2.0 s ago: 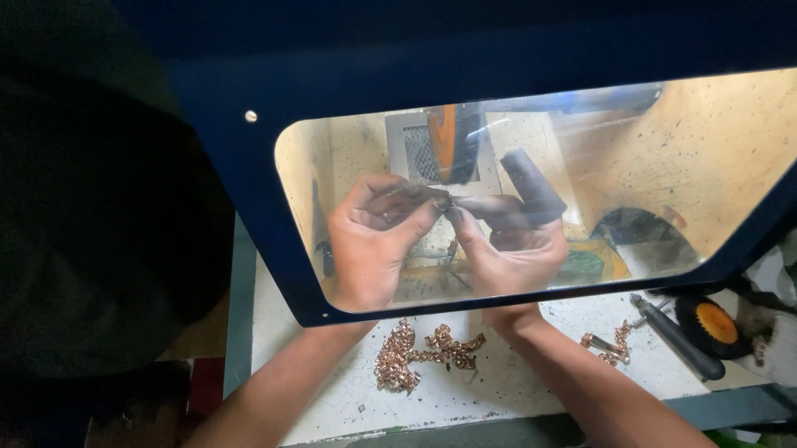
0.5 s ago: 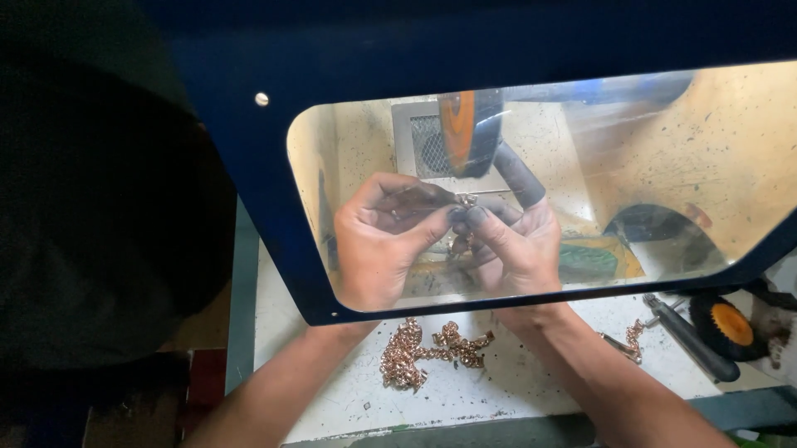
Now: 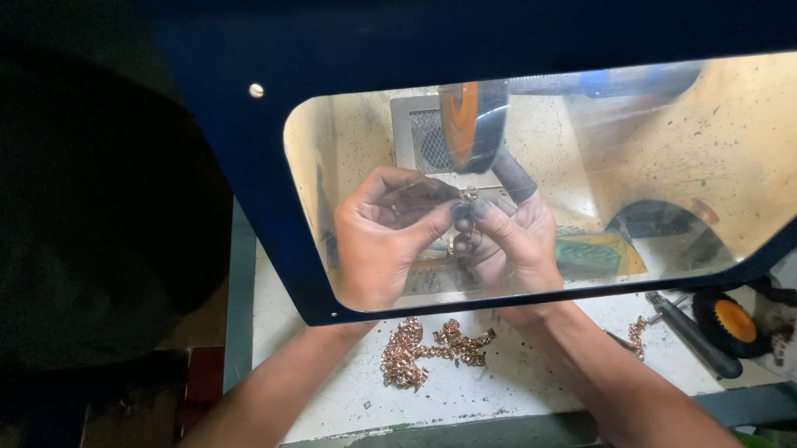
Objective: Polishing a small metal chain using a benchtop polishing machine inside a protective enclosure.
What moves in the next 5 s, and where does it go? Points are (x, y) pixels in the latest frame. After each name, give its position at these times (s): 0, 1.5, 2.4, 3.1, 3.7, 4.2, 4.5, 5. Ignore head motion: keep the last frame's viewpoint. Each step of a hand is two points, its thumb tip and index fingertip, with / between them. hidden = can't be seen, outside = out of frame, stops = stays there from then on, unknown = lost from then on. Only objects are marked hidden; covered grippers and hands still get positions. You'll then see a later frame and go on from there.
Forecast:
small metal chain: (468, 199) (460, 182) (476, 205) (471, 196) (447, 205) (456, 199) (458, 186) (455, 182)
left hand: (469, 209)/(437, 184) (454, 186)/(439, 160) (471, 226)/(454, 193) (471, 222)/(453, 189) (446, 207)/(452, 195) (448, 207)/(443, 183) (455, 189)/(436, 167) (456, 176)/(434, 156)
right hand: (470, 200)/(487, 167) (462, 176)/(479, 202) (469, 207)/(469, 217) (472, 203)/(465, 214) (452, 211)/(439, 201) (459, 208)/(500, 145) (461, 199)/(512, 141) (456, 187)/(508, 136)

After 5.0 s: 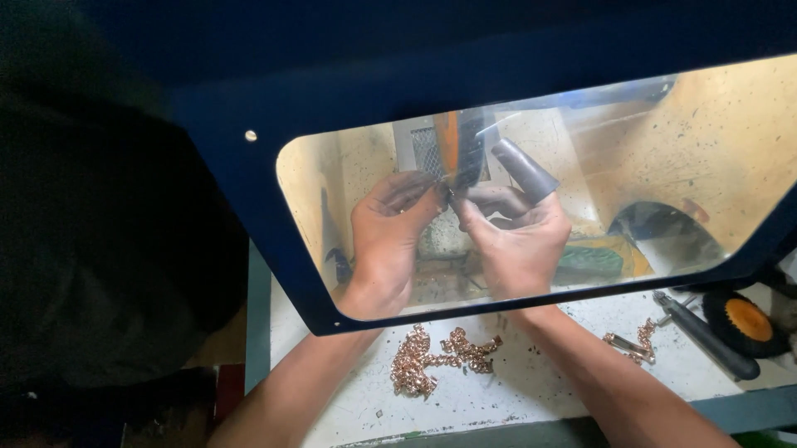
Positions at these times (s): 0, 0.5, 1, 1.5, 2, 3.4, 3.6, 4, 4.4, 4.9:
left hand: (448, 189)/(429, 171) (454, 215)/(448, 189) (457, 195)/(437, 175) (457, 206)/(436, 175) (458, 211)/(447, 187) (454, 214)/(437, 177) (450, 201)/(428, 170) (450, 196)/(425, 171) (455, 208)/(442, 187) (456, 197)/(442, 182)
right hand: (450, 199)/(496, 148) (452, 202)/(493, 170) (458, 204)/(505, 151) (445, 206)/(498, 161) (451, 200)/(495, 168) (460, 197)/(504, 154) (461, 204)/(507, 149) (458, 200)/(503, 151) (454, 206)/(494, 159) (456, 202)/(494, 159)

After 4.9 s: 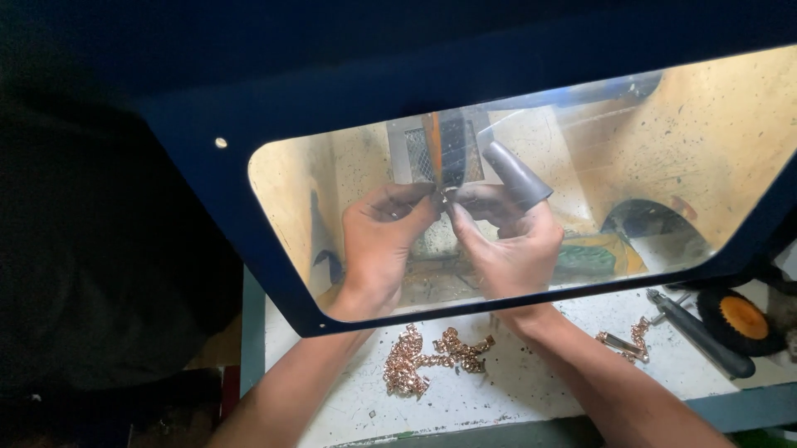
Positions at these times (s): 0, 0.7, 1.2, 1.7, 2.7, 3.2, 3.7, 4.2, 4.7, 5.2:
small metal chain: (446, 195) (440, 204) (446, 203) (441, 200) (450, 206) (442, 196) (445, 201) (448, 215) (446, 203) (439, 199)
left hand: (445, 197)/(431, 183) (445, 213)/(427, 187) (449, 205)/(432, 198) (447, 188)/(435, 189) (450, 218)/(436, 196) (447, 194)/(437, 188) (445, 186)/(433, 183) (453, 219)/(433, 194) (450, 211)/(436, 202) (449, 191)/(436, 189)
right hand: (444, 203)/(481, 160) (436, 205)/(471, 168) (442, 203)/(482, 160) (441, 203)/(472, 161) (449, 212)/(473, 179) (419, 197)/(455, 184) (430, 201)/(456, 189) (452, 218)/(463, 204) (435, 205)/(470, 181) (429, 212)/(459, 194)

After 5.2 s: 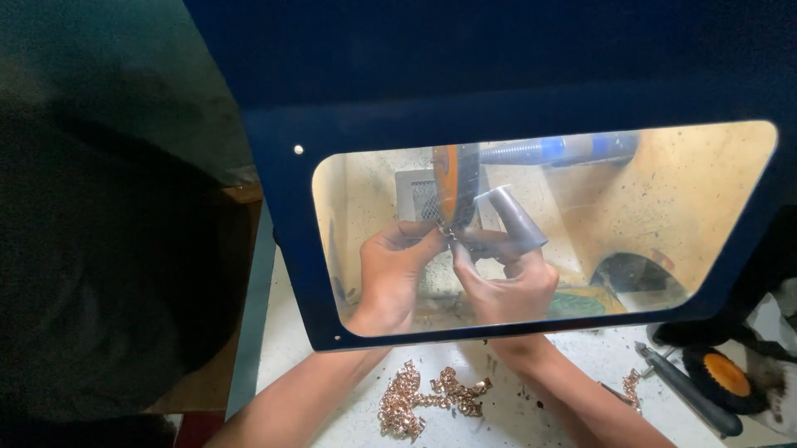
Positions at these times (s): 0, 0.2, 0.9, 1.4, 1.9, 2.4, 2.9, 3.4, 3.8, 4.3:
left hand: (457, 229)/(444, 228) (456, 230)/(442, 229) (457, 250)/(441, 235) (455, 232)/(439, 230) (460, 226)/(445, 225) (463, 245)/(445, 228) (456, 237)/(444, 233) (462, 229)/(447, 229) (462, 227)/(445, 229) (442, 240)/(435, 234)
right hand: (441, 242)/(469, 227) (445, 244)/(471, 229) (456, 238)/(481, 222) (436, 229)/(474, 235) (436, 231)/(466, 229) (461, 237)/(483, 218) (442, 234)/(480, 214) (439, 231)/(476, 216) (440, 232)/(480, 204) (487, 247)/(492, 217)

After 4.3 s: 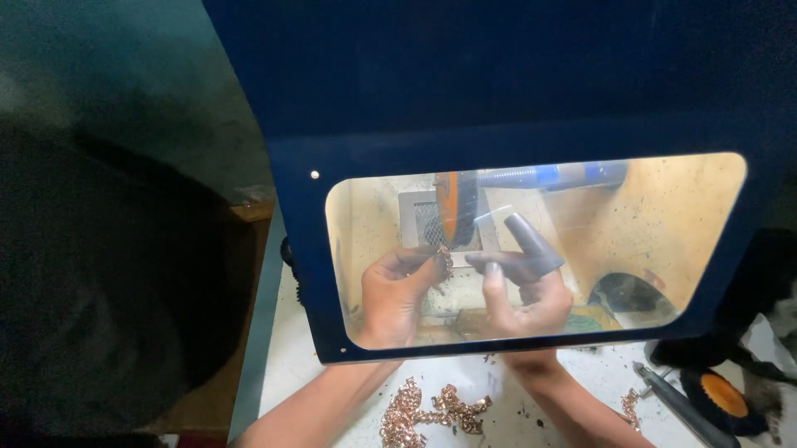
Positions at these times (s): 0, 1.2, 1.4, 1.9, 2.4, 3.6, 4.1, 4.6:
small metal chain: (445, 263) (421, 253) (421, 251) (434, 267) (456, 267) (449, 255) stops
green polishing compound bar: (575, 322) (455, 270) (460, 268) (477, 282) hidden (493, 281) stops
left hand: (445, 260)/(437, 255) (421, 250)/(407, 232) (421, 252)/(409, 231) (437, 259)/(427, 242) (442, 267)/(435, 250) (450, 251)/(439, 239) (446, 254)/(431, 240) (445, 259)/(433, 244)
right hand: (488, 267)/(491, 239) (430, 261)/(468, 233) (444, 259)/(480, 211) (466, 285)/(485, 271) (453, 276)/(470, 268) (445, 258)/(482, 229) (442, 258)/(482, 220) (444, 260)/(476, 235)

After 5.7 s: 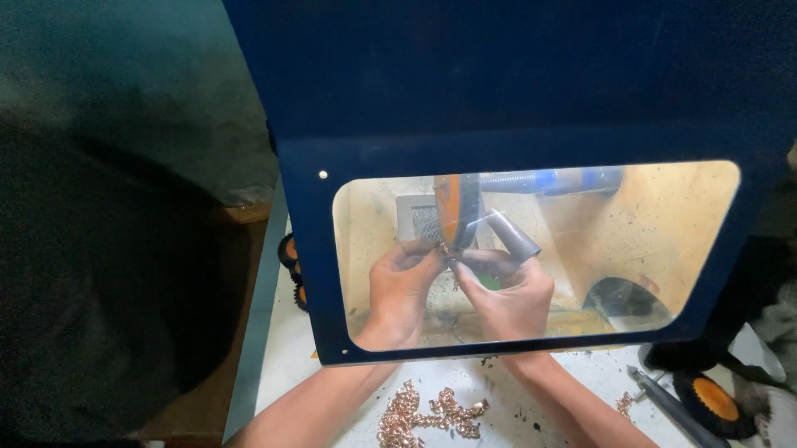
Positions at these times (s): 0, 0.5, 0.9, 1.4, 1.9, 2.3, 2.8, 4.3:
left hand: (449, 250)/(436, 241) (450, 250)/(437, 241) (446, 265)/(437, 248) (454, 268)/(439, 256) (453, 254)/(439, 248) (457, 253)/(441, 246) (452, 257)/(436, 248) (449, 267)/(442, 254)
right hand: (431, 253)/(465, 247) (437, 260)/(477, 231) (450, 283)/(508, 220) (444, 265)/(479, 240) (435, 258)/(474, 238) (451, 263)/(481, 234) (449, 269)/(487, 224) (462, 274)/(496, 218)

